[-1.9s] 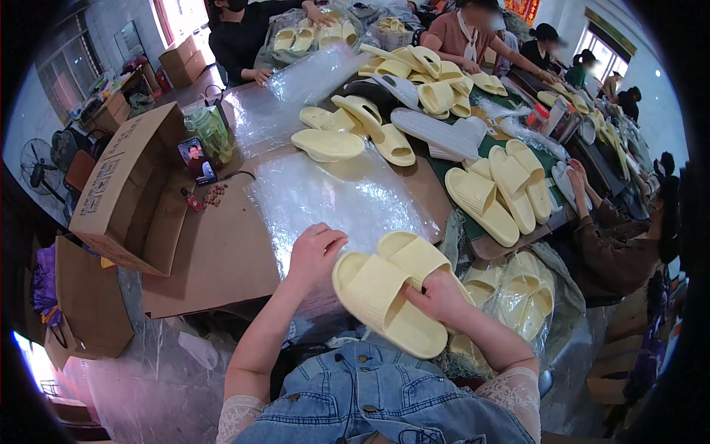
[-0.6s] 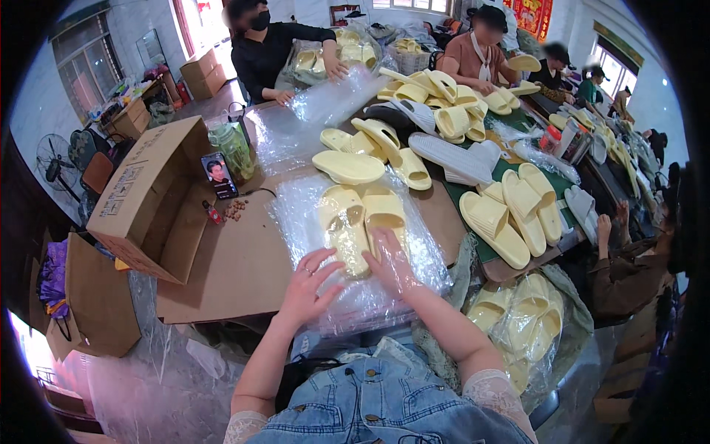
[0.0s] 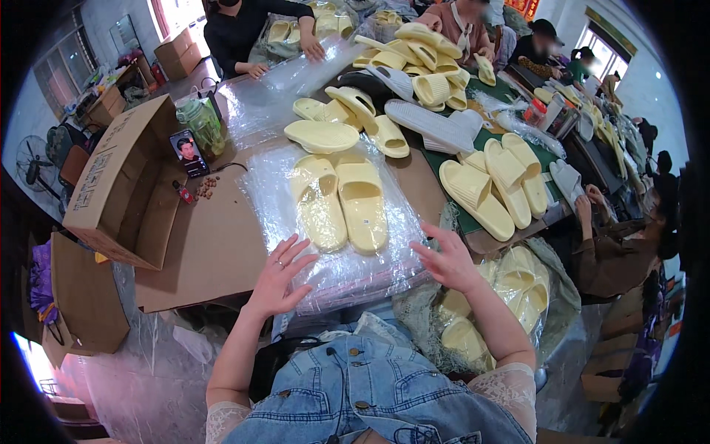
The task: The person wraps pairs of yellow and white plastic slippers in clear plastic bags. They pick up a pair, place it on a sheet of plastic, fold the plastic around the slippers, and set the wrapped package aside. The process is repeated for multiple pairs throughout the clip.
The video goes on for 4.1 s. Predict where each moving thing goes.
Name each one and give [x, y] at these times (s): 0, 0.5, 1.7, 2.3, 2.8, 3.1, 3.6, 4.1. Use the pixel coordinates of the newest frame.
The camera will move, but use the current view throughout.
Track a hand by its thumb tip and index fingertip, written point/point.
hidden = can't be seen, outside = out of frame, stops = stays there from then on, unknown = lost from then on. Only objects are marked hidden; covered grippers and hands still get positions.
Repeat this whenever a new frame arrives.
left hand: [310, 289]/[314, 258] [319, 313]/[312, 272] [296, 246]/[295, 259] [370, 273]/[351, 238] [339, 267]/[314, 241] [314, 253]/[310, 236] [309, 246]/[309, 230] [309, 247]/[309, 232]
right hand: [429, 260]/[414, 245] [424, 239]/[423, 241] [332, 255]/[340, 222] [357, 239]/[365, 215] stops

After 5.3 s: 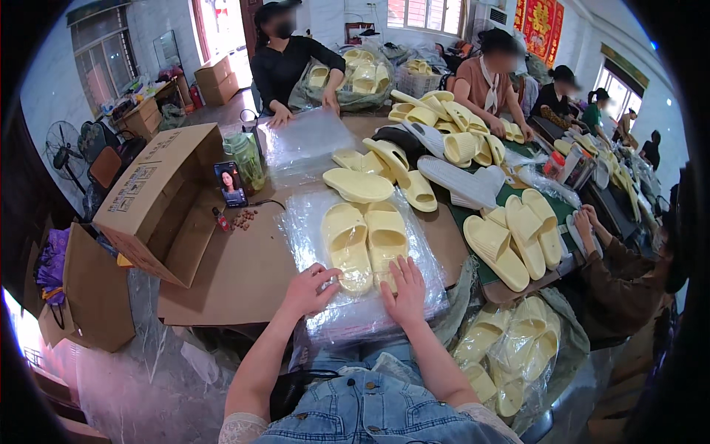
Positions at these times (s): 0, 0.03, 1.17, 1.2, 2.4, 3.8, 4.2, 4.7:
pair of yellow slippers: [365, 244] [365, 244] [365, 244] [365, 244] [365, 244] [370, 244] [459, 305] [503, 347]
clear plastic bag: [365, 255] [365, 256] [362, 258] [362, 259] [363, 258] [391, 258] [490, 310] [506, 352]
left hand: [336, 286]/[339, 272] [336, 286]/[339, 272] [338, 286]/[339, 273] [337, 286]/[339, 273] [337, 286]/[339, 274] [321, 279]/[319, 253] [323, 283]/[323, 267] [326, 282]/[327, 268]

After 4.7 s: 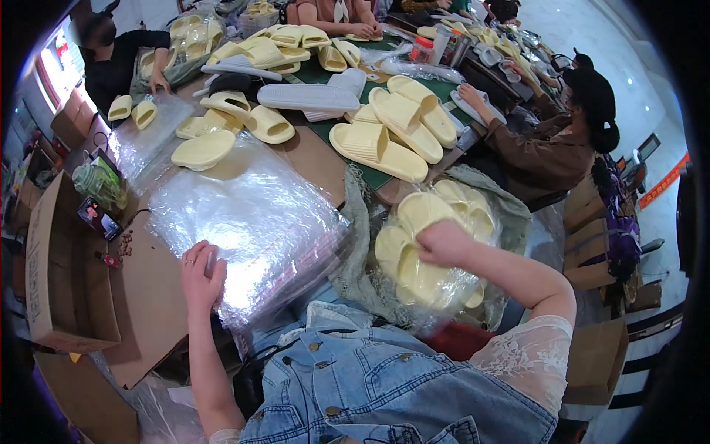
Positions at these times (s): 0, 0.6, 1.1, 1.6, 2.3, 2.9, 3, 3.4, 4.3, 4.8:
pair of yellow slippers: [424, 251] [370, 238] [383, 236] stops
clear plastic bag: [427, 258] [374, 242] [386, 238] stops
pair of yellow slippers: [413, 117] [413, 117] [413, 117] [413, 117] [410, 112] [387, 96] [352, 127] [274, 216] [350, 213] [331, 225]
clear plastic bag: [250, 222] [250, 222] [250, 222] [250, 222] [250, 222] [250, 222] [250, 222] [250, 222] [250, 222] [232, 230]
left hand: [219, 263]/[212, 249] [220, 264]/[213, 250] [220, 264]/[214, 250] [219, 263]/[214, 250] [220, 264]/[214, 252] [224, 262]/[217, 250] [223, 262]/[217, 249] [224, 261]/[217, 249] [252, 264]/[241, 244] [249, 257]/[241, 246]
right hand: [423, 254]/[427, 247] [363, 234]/[367, 219] [335, 256]/[345, 242] [350, 251]/[345, 240] [418, 119]/[428, 110] [406, 110]/[409, 99] [375, 125]/[376, 115] [276, 211]/[286, 203] [359, 205]/[352, 195] [344, 216]/[339, 204]

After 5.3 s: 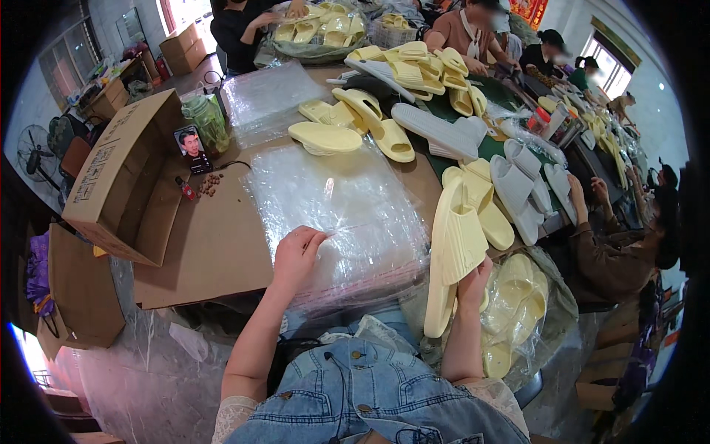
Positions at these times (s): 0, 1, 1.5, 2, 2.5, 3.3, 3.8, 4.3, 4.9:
pair of yellow slippers: [456, 250] [458, 250] [429, 258] [392, 280] [342, 244] [342, 238] [352, 220] [340, 230] [355, 212]
clear plastic bag: [336, 220] [337, 219] [332, 218] [335, 212] [336, 218] [339, 228] [344, 222] [342, 238] [348, 229]
left hand: [323, 237]/[324, 236] [351, 254]/[343, 226] [334, 243]/[336, 238] [346, 243]/[348, 236] [354, 264]/[358, 256] [359, 283]/[371, 274] [354, 283]/[358, 252] [380, 301]/[403, 284] [308, 302]/[299, 258]
right hand: [461, 251]/[461, 237] [461, 248]/[462, 234] [437, 256]/[436, 243] [396, 278]/[406, 276] [343, 243]/[356, 242] [338, 239]/[352, 239] [348, 228]/[353, 226] [337, 233]/[349, 232] [350, 203]/[364, 210]

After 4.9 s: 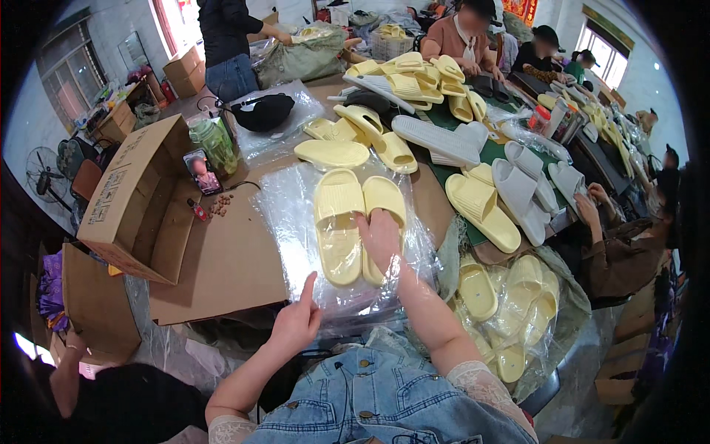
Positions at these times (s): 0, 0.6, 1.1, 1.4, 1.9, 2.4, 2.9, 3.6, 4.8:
pair of yellow slippers: [359, 225] [346, 206] [349, 216] stops
clear plastic bag: [355, 242] [343, 226] [346, 233] [346, 233] [349, 233] [350, 232] [351, 235] [350, 233] [352, 227]
left hand: [319, 314]/[308, 272] [308, 305]/[307, 274] [325, 310]/[306, 259] [348, 298]/[345, 252] [323, 324]/[325, 300] [309, 307]/[307, 304] [290, 275]/[293, 276] [305, 252]/[301, 258] [339, 273]/[312, 241]
right hand: [356, 216]/[370, 223] [342, 197]/[353, 193] [417, 277]/[409, 265] [449, 257]/[437, 234] [427, 274]/[420, 268] [430, 266]/[427, 262] [422, 248]/[418, 253] [373, 254]/[373, 231] [369, 261]/[379, 233]

